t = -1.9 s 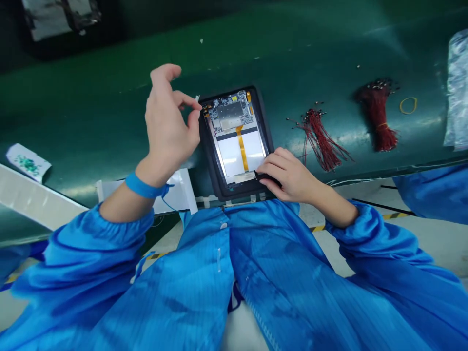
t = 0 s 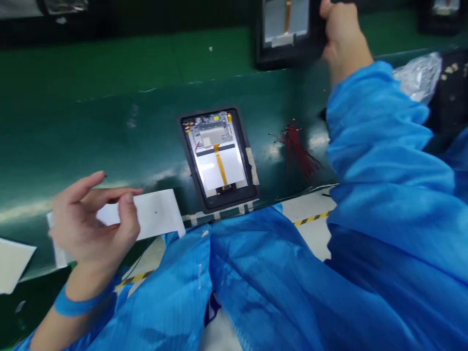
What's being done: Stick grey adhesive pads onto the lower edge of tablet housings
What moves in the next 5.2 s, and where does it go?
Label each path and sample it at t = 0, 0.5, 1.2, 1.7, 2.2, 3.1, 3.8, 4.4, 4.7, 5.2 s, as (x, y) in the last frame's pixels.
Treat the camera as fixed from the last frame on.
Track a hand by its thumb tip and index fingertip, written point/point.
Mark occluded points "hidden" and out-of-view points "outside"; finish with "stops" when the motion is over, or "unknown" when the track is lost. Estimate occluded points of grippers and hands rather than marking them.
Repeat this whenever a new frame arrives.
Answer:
open tablet in black tray: (289, 21) (282, 61) stops
glossy white backing sheet: (124, 220) (124, 220) (124, 220) (124, 220) (124, 220) (124, 220) (124, 220) (111, 243) (115, 241) (128, 236)
right hand: (280, 99)/(285, 105) (264, 134)/(268, 121) (237, 190)/(240, 191) (236, 190)/(241, 191) (239, 195)/(239, 193) (243, 189)/(242, 192) (216, 189)/(220, 190) (19, 233)/(34, 229) (29, 220)/(35, 217) (47, 207)/(64, 208)

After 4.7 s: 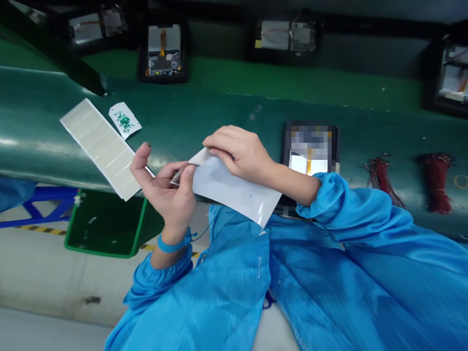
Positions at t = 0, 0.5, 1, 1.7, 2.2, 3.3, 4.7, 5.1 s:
glossy white backing sheet: (228, 187) (236, 188) (238, 188) (240, 183) (231, 155) stops
grey adhesive pad: hidden hidden (222, 155) (238, 136) (311, 188) (297, 178) (302, 188) (305, 188)
left hand: (193, 162)/(158, 144) (213, 164)/(174, 132) (217, 164)/(180, 130) (218, 166)/(187, 125) (269, 194)/(268, 155) (290, 200)/(302, 171) (291, 177)/(300, 152) (298, 120)/(294, 109)
right hand: (212, 147)/(202, 148) (228, 142)/(218, 149) (220, 154)/(211, 150) (240, 126)/(234, 137) (313, 189)/(310, 184) (302, 188)/(298, 175) (324, 194)/(307, 186) (324, 201)/(314, 194)

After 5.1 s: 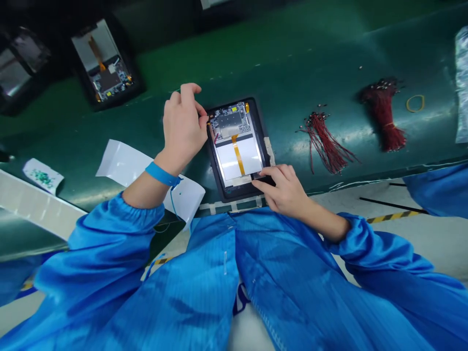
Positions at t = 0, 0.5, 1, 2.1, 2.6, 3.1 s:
open tablet in black tray: (236, 148) (236, 148) (236, 148) hidden outside outside
open tablet in black tray: outside outside outside outside (240, 63) (248, 127)
left hand: (203, 111)/(197, 98) (215, 115)/(208, 78) (147, 160)/(133, 152) (191, 68)/(187, 73) (190, 68)/(184, 66) (86, 180)/(83, 167)
right hand: (265, 186)/(254, 183) (264, 188)/(255, 185) (275, 173)/(265, 164) unknown

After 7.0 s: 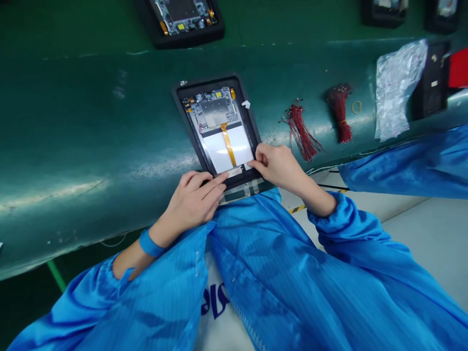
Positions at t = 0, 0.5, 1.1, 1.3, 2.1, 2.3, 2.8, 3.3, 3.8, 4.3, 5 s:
open tablet in black tray: (219, 132) (219, 132) (219, 132) (219, 132) (219, 132) (219, 132) (219, 132) (223, 135) (222, 133) (218, 144) (203, 157)
left hand: (224, 192)/(229, 185) (221, 190)/(228, 165) (269, 136)/(269, 139) (270, 126)/(274, 119) (232, 183)/(240, 176) (235, 184)/(244, 175) (220, 146)/(219, 145) (197, 99)/(185, 114) (149, 88)/(137, 100) outside (149, 131)/(152, 137)
right hand: (249, 163)/(259, 164) (283, 119)/(281, 123) (284, 129)/(271, 130) (292, 123)/(278, 126) (247, 167)/(247, 174) (246, 168)/(246, 174) (259, 156)/(256, 148) (255, 141)/(251, 128) (257, 138)/(253, 128) (239, 152)/(241, 124) (228, 165)/(226, 138)

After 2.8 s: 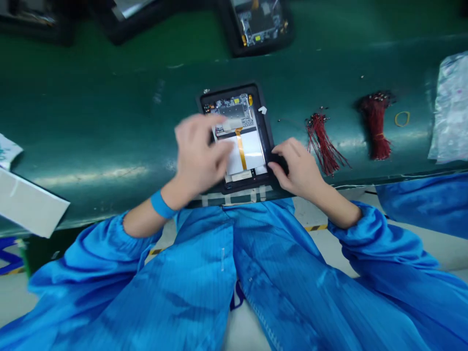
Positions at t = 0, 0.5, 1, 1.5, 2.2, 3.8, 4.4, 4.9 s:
open tablet in black tray: (237, 138) (237, 139) (236, 137) (230, 148) (215, 158) outside hidden hidden
open tablet in black tray: (258, 20) (258, 20) (258, 20) (258, 20) (258, 20) (258, 20) outside (233, 109)
left hand: (231, 149)/(231, 148) (218, 105)/(207, 117) (180, 95)/(170, 104) (13, 104)/(6, 135) (175, 131)/(177, 136) unknown
right hand: (270, 162)/(268, 155) (269, 147)/(268, 133) (271, 145)/(268, 134) (248, 157)/(256, 130) (237, 168)/(240, 141) outside outside (224, 72)/(212, 83)

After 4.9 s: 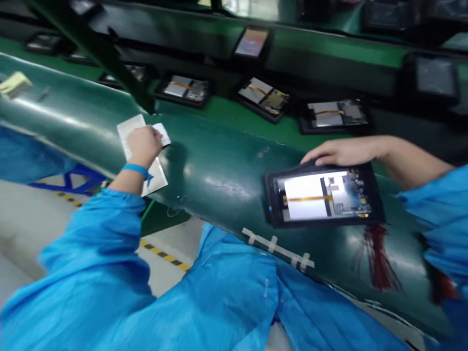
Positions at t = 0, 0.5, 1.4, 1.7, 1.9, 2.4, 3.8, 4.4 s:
open tablet in black tray: (323, 195) (285, 195) stops
sheet of grey adhesive pads: (143, 154) (143, 154) (150, 165) (145, 166) (141, 168) (132, 170) (178, 193) (216, 197)
left hand: (171, 123)/(155, 140) (157, 131)/(147, 137) (144, 193)/(128, 191) (154, 202)/(132, 194) (143, 202)/(123, 194) (124, 195)/(114, 185) (165, 221)/(169, 220) (210, 209)/(210, 209)
right hand: (316, 163)/(304, 165) (240, 165)/(231, 169) (166, 191)/(162, 189) (167, 189)/(163, 183) (163, 184)/(162, 177) (139, 167)/(149, 173) (181, 212)/(184, 208) (233, 210)/(225, 209)

